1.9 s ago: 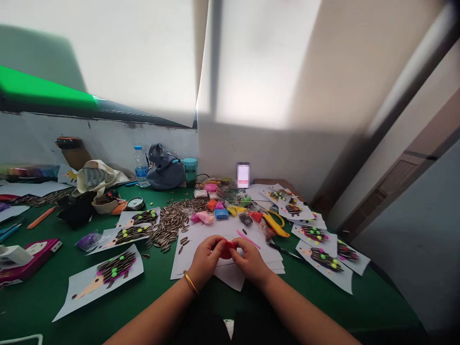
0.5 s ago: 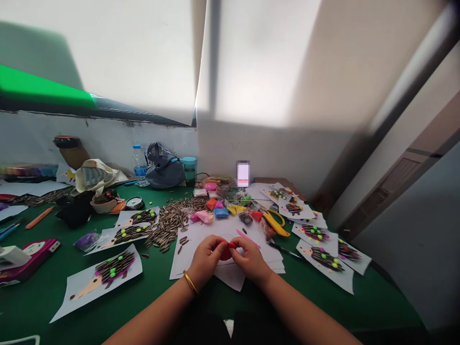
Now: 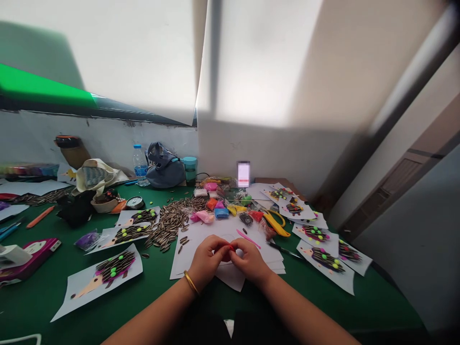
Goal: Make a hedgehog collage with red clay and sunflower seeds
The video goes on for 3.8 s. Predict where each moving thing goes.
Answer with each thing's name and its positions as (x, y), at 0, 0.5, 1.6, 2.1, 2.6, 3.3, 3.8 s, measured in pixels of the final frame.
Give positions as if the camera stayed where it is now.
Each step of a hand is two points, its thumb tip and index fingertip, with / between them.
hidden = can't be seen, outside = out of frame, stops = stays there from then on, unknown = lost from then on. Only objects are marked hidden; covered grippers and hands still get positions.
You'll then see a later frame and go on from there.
flattened red clay piece: (227, 252) (226, 252) (230, 246) (232, 249) (230, 251) (231, 226) (228, 236)
left hand: (228, 246)/(229, 245) (227, 244)/(228, 245) (230, 246)/(229, 247) (227, 243)/(227, 245) (229, 247)/(228, 245) (220, 228)/(219, 219) (218, 243)/(218, 231)
right hand: (230, 251)/(227, 252) (230, 250)/(227, 251) (232, 247)/(231, 248) (232, 247)/(231, 249) (230, 250)/(228, 252) (235, 226)/(232, 223) (232, 231)/(228, 231)

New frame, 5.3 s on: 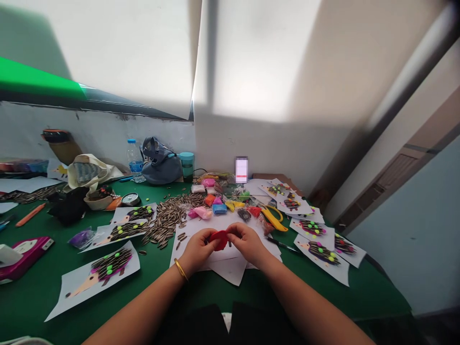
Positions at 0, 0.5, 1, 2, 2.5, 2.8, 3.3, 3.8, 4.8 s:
flattened red clay piece: (219, 240) (217, 235) (217, 236) (217, 235) (217, 235) (217, 236) (210, 227) (216, 218) (209, 221)
yellow-handled scissors: (271, 216) (269, 214) (274, 217) (269, 236) stops
red-handled scissors: hidden hidden hidden hidden (248, 199) (245, 197) (265, 214) (246, 260) (265, 232)
left hand: (222, 240)/(222, 238) (221, 237)/(217, 234) (221, 237)/(217, 235) (221, 237)/(217, 235) (221, 237)/(217, 235) (220, 237)/(216, 235) (215, 226)/(214, 223) (222, 216)/(220, 212) (216, 222)/(214, 219)
right hand: (228, 236)/(226, 234) (268, 219)/(267, 215) (284, 223)/(282, 216) (268, 217)/(267, 212) (252, 208)/(254, 198) (250, 203)/(251, 194) (265, 215)/(261, 203) (247, 266)/(239, 237) (264, 231)/(266, 220)

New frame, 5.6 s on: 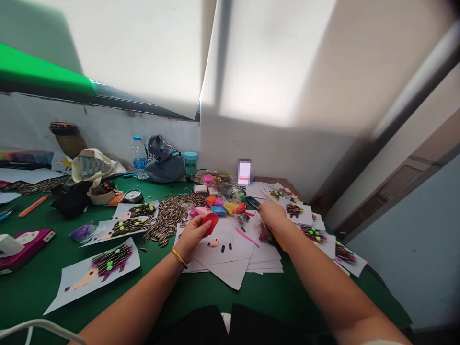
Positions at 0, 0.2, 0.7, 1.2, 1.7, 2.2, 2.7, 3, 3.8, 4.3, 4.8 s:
flattened red clay piece: (211, 222) (207, 222) (205, 222) (219, 231) (226, 236) (227, 235) (224, 233) (225, 234) (226, 238) stops
red-handled scissors: (256, 205) (273, 219) stops
left hand: (214, 222)/(212, 219) (210, 220)/(209, 219) (209, 220)/(208, 217) (220, 230)/(216, 222) (216, 234)/(218, 229) (217, 236)/(219, 231) (224, 238)/(225, 229) (226, 238)/(226, 234) (213, 237)/(217, 234) (218, 248)/(221, 236) (218, 249)/(221, 235)
right hand: (262, 215)/(261, 214) (251, 214)/(251, 214) (225, 217)/(223, 218) (225, 228)/(220, 228) (232, 232)/(229, 232) (233, 232)/(229, 232) (234, 229)/(228, 227) (231, 231)/(227, 228) (231, 232)/(228, 234) (231, 232)/(227, 232) (233, 229)/(228, 224)

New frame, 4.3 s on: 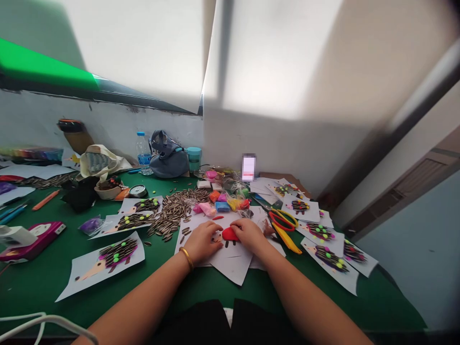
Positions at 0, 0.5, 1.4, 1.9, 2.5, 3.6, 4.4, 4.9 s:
left hand: (221, 243)/(223, 231) (221, 244)/(224, 231) (221, 231)/(222, 229) (228, 232)/(227, 235) (227, 231)/(227, 233) (226, 228)/(226, 232) (229, 229)/(228, 235) (224, 223)/(227, 229)
right hand: (234, 227)/(230, 227) (236, 225)/(230, 219) (234, 225)/(229, 222) (233, 228)/(228, 227) (231, 228)/(232, 229) (230, 228)/(227, 226) (234, 233)/(222, 226) (235, 233)/(224, 220)

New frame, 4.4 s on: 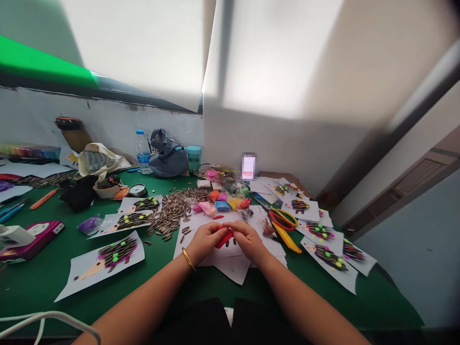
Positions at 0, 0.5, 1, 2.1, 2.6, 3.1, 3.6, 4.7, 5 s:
flattened red clay piece: (224, 236) (221, 230) (218, 227) (229, 229) (230, 233) (230, 233) (232, 231) (228, 233) (228, 233)
left hand: (229, 229)/(228, 235) (225, 222)/(227, 228) (222, 220)/(223, 223) (225, 229)/(225, 219) (220, 237)/(222, 225) (222, 248)/(226, 233) stops
right hand: (234, 232)/(222, 225) (235, 233)/(224, 219) (232, 235)/(222, 218) (234, 225)/(232, 221) (235, 228)/(230, 225) (237, 228)/(230, 223) (240, 229)/(235, 224) (238, 231)/(231, 226) (236, 232)/(227, 226)

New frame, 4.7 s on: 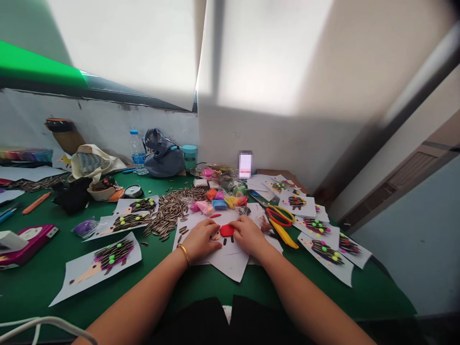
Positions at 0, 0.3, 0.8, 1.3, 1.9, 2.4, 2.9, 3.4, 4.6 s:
left hand: (220, 246)/(222, 231) (221, 246)/(222, 230) (220, 245)/(223, 230) (221, 245)/(222, 229) (220, 245)/(221, 226) (220, 245)/(221, 225) (220, 245)/(220, 228) (223, 248)/(223, 231) (229, 248)/(230, 224)
right hand: (236, 230)/(228, 225) (233, 230)/(225, 225) (230, 233)/(221, 227) (232, 232)/(221, 225) (230, 237)/(219, 232) (229, 236)/(219, 231) (229, 233)/(220, 227) (231, 232)/(223, 227) (247, 237)/(235, 221)

